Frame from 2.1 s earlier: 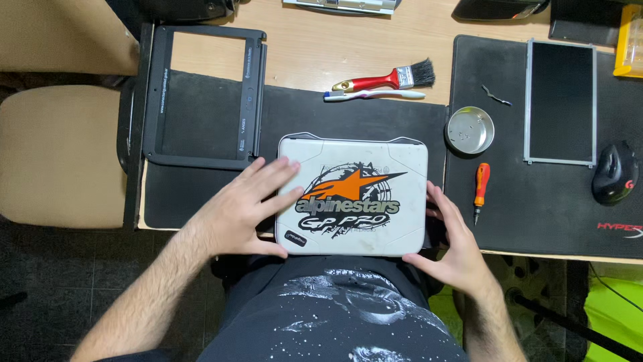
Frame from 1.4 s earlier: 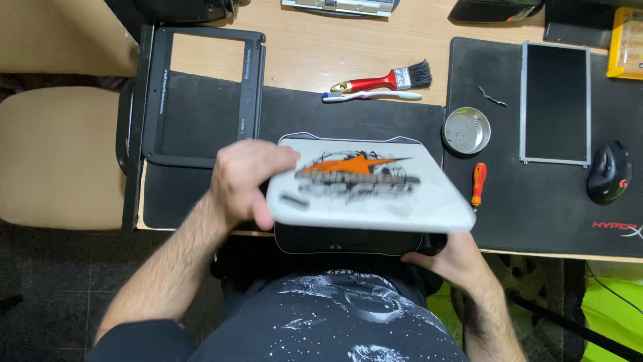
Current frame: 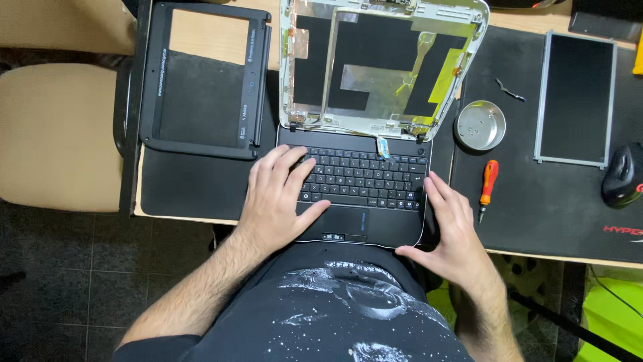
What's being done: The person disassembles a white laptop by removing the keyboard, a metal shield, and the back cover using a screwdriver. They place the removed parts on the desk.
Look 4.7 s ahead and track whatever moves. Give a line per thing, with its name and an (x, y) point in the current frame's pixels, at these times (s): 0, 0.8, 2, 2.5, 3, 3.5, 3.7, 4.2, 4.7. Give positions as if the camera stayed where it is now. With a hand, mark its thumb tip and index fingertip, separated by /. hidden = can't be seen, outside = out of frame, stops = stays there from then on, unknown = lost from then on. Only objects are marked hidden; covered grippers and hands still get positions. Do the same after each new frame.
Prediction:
black laptop keyboard: (352, 179) (352, 179) (350, 210) (348, 211) (349, 214) (348, 210) stops
left hand: (327, 202)/(312, 161) (333, 199)/(324, 141) (309, 208)/(311, 210) (328, 235)/(319, 199) (338, 253)/(334, 179) (335, 237)/(334, 172) (330, 234)/(335, 176) (343, 235)/(344, 179) (345, 236)/(344, 176)
right hand: (398, 253)/(427, 180) (409, 207)/(435, 160) (418, 221)/(415, 228) (412, 226)/(411, 231) (409, 230)/(410, 231) (406, 226)/(409, 228) (401, 227)/(405, 227) (390, 225)/(397, 217) (382, 231)/(387, 215)

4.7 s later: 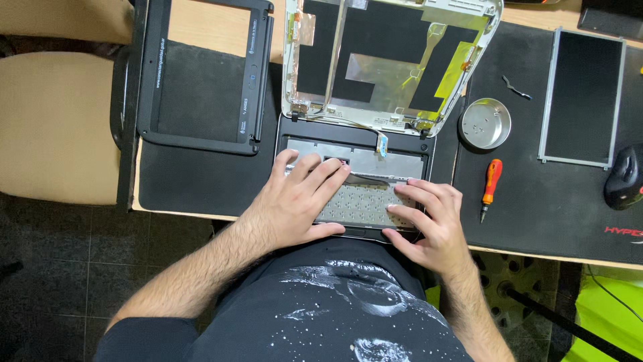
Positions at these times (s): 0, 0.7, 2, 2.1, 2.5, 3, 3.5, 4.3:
red-orange screwdriver: (490, 186) (490, 186) (486, 183) (475, 181) (370, 114) (347, 123) (345, 122) (368, 121)
left hand: (345, 230)/(346, 169) (344, 232)/(348, 164) (345, 229)/(338, 178) (347, 229)/(339, 179) (347, 228)/(338, 183) (349, 228)/(337, 187) stops
right hand: (383, 226)/(388, 210) (360, 182)/(349, 153) (484, 191)/(499, 167) (469, 192)/(482, 154) (367, 122)/(370, 109) (340, 145)/(348, 111) (340, 144)/(351, 115) (357, 144)/(372, 114)

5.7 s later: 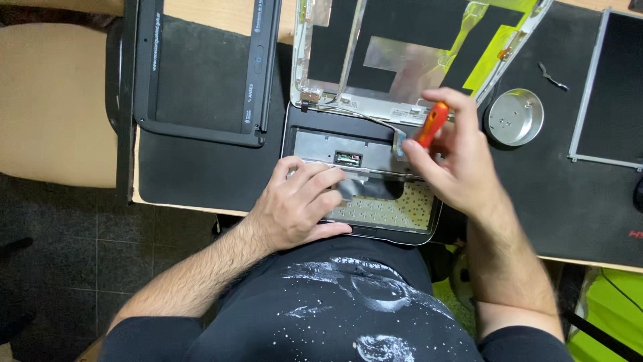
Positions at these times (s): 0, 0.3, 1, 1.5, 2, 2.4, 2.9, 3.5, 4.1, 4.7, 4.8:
black laptop keyboard: (362, 201) (364, 201) (365, 212) (391, 201) (274, 129) (227, 121) (224, 118) (220, 127) stops
red-orange screwdriver: (427, 131) (475, 178) (492, 182) stops
left hand: (355, 230)/(338, 198) (353, 230)/(345, 201) (353, 241)/(350, 207) (346, 221)/(349, 199) (219, 156)/(237, 158) (184, 147)/(196, 142) (246, 177)/(196, 129) (326, 165)/(320, 132) (328, 169)/(327, 137) (341, 177)/(337, 156) (343, 178)/(340, 161)
right hand: (408, 144)/(431, 96) (458, 186)/(481, 137) (410, 275)/(424, 209) (442, 203)/(457, 191) (395, 191)/(409, 167) (376, 199)/(374, 193) (377, 197)/(374, 195) (400, 211)/(416, 183) (390, 227)/(408, 177) (415, 193)/(427, 174) (415, 193)/(429, 174)

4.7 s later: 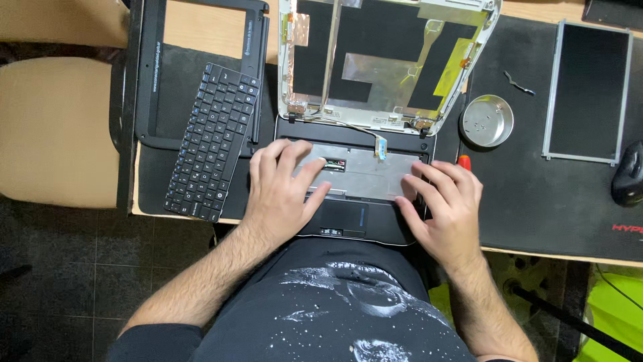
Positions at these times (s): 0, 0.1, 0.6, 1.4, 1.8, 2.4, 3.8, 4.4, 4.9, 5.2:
black laptop keyboard: (212, 143) (212, 143) (212, 143) (212, 143) (212, 143) (212, 143) (212, 143) (212, 143) (217, 130) (199, 134)
metal shield plate: (352, 171) (352, 171) (352, 171) (354, 172) (346, 169) (345, 200) (313, 189) (238, 139) (325, 163) (315, 164)
left hand: (327, 184)/(321, 164) (329, 185)/(325, 168) (338, 182)/(321, 171) (349, 197)/(337, 144) (335, 191)/(321, 142) (332, 226)/(315, 171) (256, 201)/(266, 191) (205, 189)/(207, 162) (235, 193)/(195, 139) (210, 190)/(181, 140)
right hand: (397, 196)/(406, 177) (397, 196)/(408, 177) (395, 192)/(412, 165) (410, 191)/(443, 185) (412, 190)/(435, 188) (417, 224)/(425, 185) (380, 203)/(397, 154) (350, 209)/(351, 174) (334, 191)/(330, 176) (329, 191)/(323, 177)

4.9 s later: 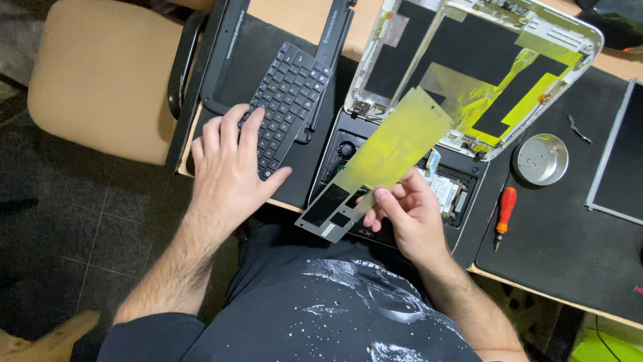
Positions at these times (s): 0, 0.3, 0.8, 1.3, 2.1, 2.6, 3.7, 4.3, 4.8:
black laptop keyboard: (281, 109) (265, 108) (318, 128) (332, 138) (315, 166) (199, 150) (244, 44) (254, 42) (255, 45)
metal shield plate: (377, 163) (369, 162) (350, 144) (356, 150) (319, 166) hidden hidden hidden hidden
black screen bezel frame: (276, 52) (276, 52) (276, 52) (276, 52) (276, 52) (277, 50) (263, 37) (266, 41) (266, 44)
left hand: (282, 173)/(261, 112) (262, 166)/(247, 111) (289, 173)/(319, 146) (302, 188)/(338, 153) (286, 230)/(313, 155) (204, 209)/(153, 137) (265, 99)/(208, 43) (266, 106)/(223, 54) (259, 124)/(253, 66)
right hand: (381, 192)/(380, 177) (379, 191)/(375, 176) (365, 175)/(367, 152) (366, 176)/(391, 144) (337, 194)/(358, 132) (293, 141)/(290, 112) (282, 111)/(264, 96) (282, 122)/(267, 106) (280, 129)/(265, 112)

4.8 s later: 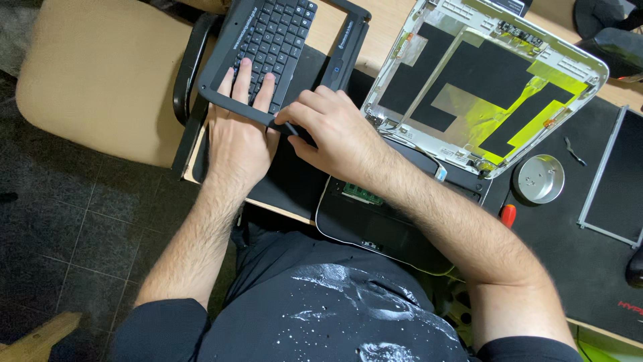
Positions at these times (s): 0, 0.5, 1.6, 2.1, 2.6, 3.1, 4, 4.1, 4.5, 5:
left hand: (270, 131)/(269, 74) (282, 146)/(254, 84) (261, 139)/(265, 113) (256, 130)/(264, 113) (251, 126)/(261, 108) (250, 126)/(254, 108) (317, 182)/(318, 182) (337, 192)/(328, 197) (376, 189)/(377, 162) (385, 202)/(380, 159)
right hand: (295, 139)/(282, 121) (289, 145)/(277, 127) (297, 153)/(281, 132) (303, 143)/(281, 124) (299, 150)/(281, 110) (297, 150)/(285, 124) (349, 222)/(354, 222) (396, 230)/(402, 231) (498, 218)/(518, 215) (515, 218)/(517, 201)

